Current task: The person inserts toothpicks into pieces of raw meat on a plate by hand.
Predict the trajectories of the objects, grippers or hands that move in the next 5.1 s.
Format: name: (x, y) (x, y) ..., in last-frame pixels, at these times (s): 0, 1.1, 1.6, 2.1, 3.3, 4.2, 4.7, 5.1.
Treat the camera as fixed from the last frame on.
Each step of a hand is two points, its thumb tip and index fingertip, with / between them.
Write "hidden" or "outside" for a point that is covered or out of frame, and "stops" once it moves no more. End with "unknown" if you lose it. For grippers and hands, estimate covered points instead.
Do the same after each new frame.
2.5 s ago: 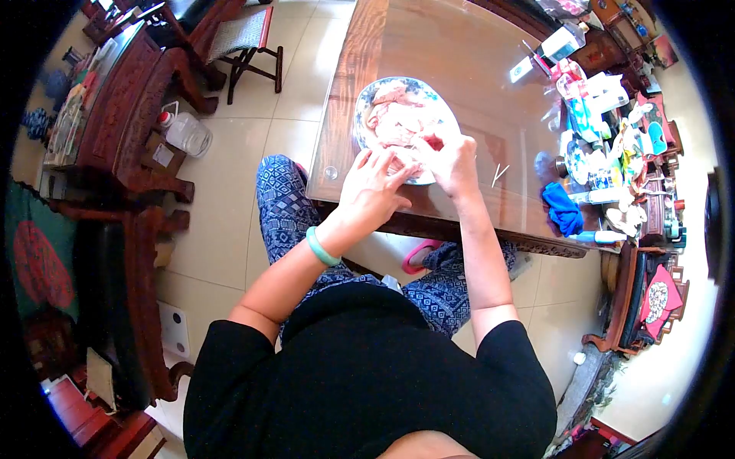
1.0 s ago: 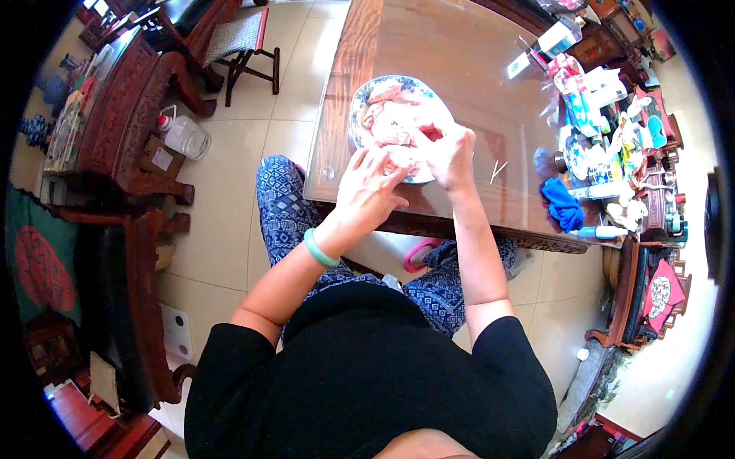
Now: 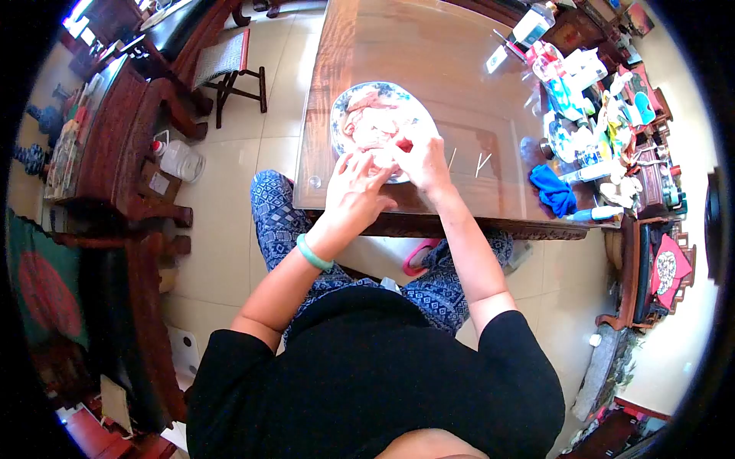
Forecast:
wooden toothpick: hidden (457, 150) (444, 151) (425, 148) (399, 155) (414, 152) (425, 149) (425, 143)
raw chicken wing: (385, 160) (414, 148) (385, 135) (369, 141) (369, 141) (369, 141) hidden hidden
left hand: (390, 205)/(393, 169) (414, 149)/(404, 144) (381, 128)/(380, 122) (397, 177)/(400, 170) (384, 181)/(398, 170) (396, 184)/(395, 171) (392, 159)/(391, 157) (393, 163)/(388, 160)
right hand: (387, 143)/(395, 138) (471, 142)/(471, 144) (455, 145)/(455, 144) (430, 145)/(435, 142) (406, 146)/(412, 144) (418, 146)/(421, 143) (427, 140)/(431, 140) (416, 140)/(421, 139)

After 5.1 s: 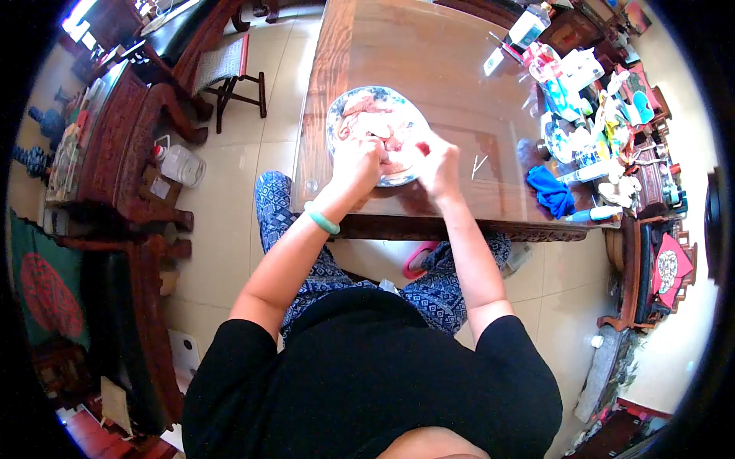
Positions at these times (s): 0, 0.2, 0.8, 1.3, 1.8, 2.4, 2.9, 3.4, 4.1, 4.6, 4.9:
wooden toothpick: (419, 145) (420, 142) hidden hidden hidden hidden (414, 152) (409, 159) (401, 152) (394, 155) (395, 152)
left hand: (388, 166)/(384, 163) (387, 168)/(382, 165) (388, 166)/(385, 159) (390, 168)/(382, 164) (386, 169)/(381, 164) (387, 168)/(381, 164) (385, 170)/(382, 166) (387, 165)/(384, 161) (384, 156)/(379, 136) stops
right hand: (411, 143)/(416, 142) (419, 138)/(423, 137) (402, 137)/(409, 132) (401, 140)/(404, 133) (400, 130)/(406, 127) (399, 130)/(405, 125) (411, 145)/(417, 140) (419, 149)/(423, 146) (406, 149)/(412, 144) (397, 151)/(401, 148) (398, 147)/(402, 142)

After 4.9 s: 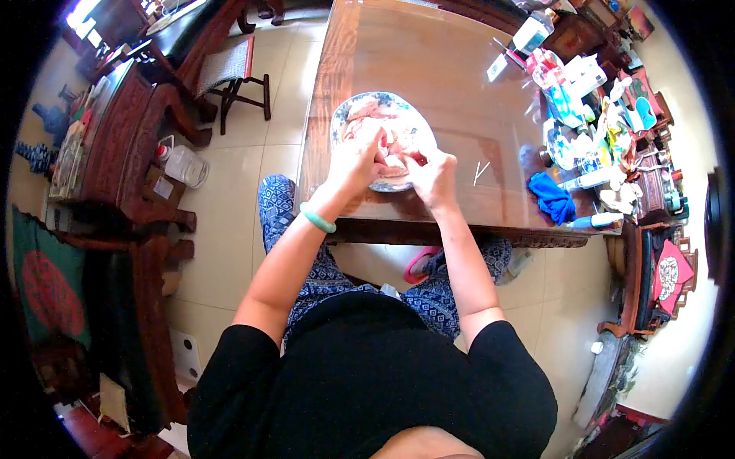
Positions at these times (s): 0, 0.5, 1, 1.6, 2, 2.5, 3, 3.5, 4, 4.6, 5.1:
wooden toothpick: (399, 158) (404, 158) (410, 158) (414, 155) (404, 163) hidden hidden hidden hidden hidden hidden
white paper tissue: hidden hidden hidden (618, 89) (587, 82) (590, 86) (491, 93) (415, 151) (407, 157) (419, 178) (484, 137)
left hand: (386, 163)/(381, 142) (386, 165)/(383, 147) (410, 168)/(402, 161) (411, 160)/(408, 153) (399, 170)/(397, 165) (395, 173)/(400, 161) (396, 159)/(382, 158) (342, 148)/(333, 150) (347, 153)/(339, 153) (353, 154)/(344, 154) (390, 156)/(383, 155)
right hand: (401, 153)/(405, 148) (413, 153)/(415, 149) (420, 155)/(424, 151) (434, 158)/(437, 144) (569, 102)/(572, 102) (589, 88)/(597, 86) (479, 128)/(499, 93) (396, 177)/(390, 173) (390, 173)/(380, 158) (404, 152)/(405, 149) (479, 143)/(476, 134)

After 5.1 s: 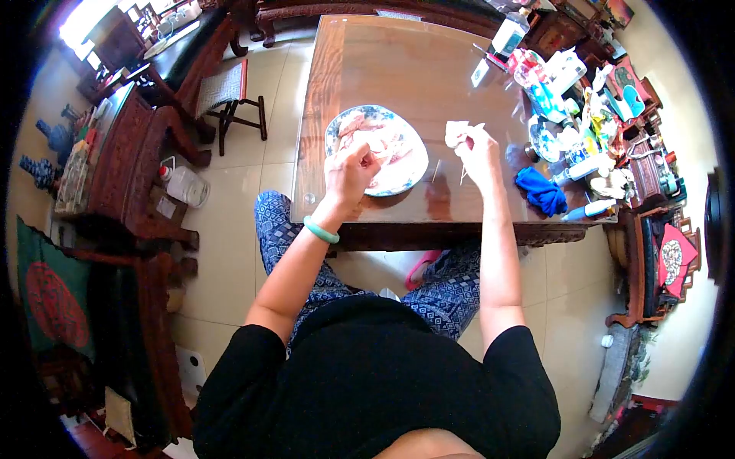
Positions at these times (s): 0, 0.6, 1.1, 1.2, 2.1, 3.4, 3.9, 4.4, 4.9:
white paper tissue: (458, 133) (403, 156) (449, 142) (454, 149) (434, 135) (444, 135) (481, 134) (514, 147) (495, 108)
left hand: (377, 161)/(369, 161) (345, 158)/(336, 160) (386, 178)/(381, 176) (396, 184)/(388, 179) (385, 139)/(375, 140) (398, 154)/(391, 149) (373, 152)/(369, 148) (377, 164)/(373, 158) (375, 159)/(372, 154)
right hand: (460, 143)/(457, 135) (390, 177)/(385, 168) (443, 152)/(450, 140) (448, 159)/(458, 143) (421, 143)/(421, 133) (439, 138)/(439, 133) (473, 128)/(473, 128) (520, 146)/(519, 134) (485, 104)/(486, 106)

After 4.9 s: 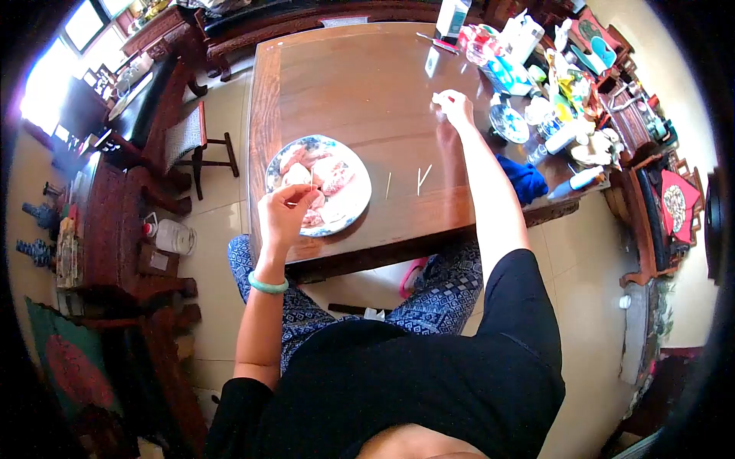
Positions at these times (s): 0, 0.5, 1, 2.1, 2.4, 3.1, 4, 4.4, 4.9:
wooden toothpick: (314, 180) (324, 188) (328, 195) (359, 221) (337, 233) (347, 187) (361, 179) (369, 188) (366, 173)
white paper tissue: (440, 101) (437, 125) (482, 197) hidden hidden hidden hidden hidden hidden
left hand: (314, 194)/(310, 189) (325, 199)/(323, 193) (326, 210)/(324, 202) (353, 224)/(353, 218) (344, 236)/(343, 232) (328, 226)/(325, 223) (340, 199)/(329, 201) (344, 200)/(328, 189) (341, 222)/(336, 209)
right hand: (435, 96)/(438, 98) (438, 127)/(440, 125) (487, 191)/(480, 193) (373, 224)/(374, 206) (349, 241)/(339, 229) (354, 185)/(354, 177) (361, 180)/(359, 173) (367, 189)/(362, 178) (360, 183)/(357, 168)

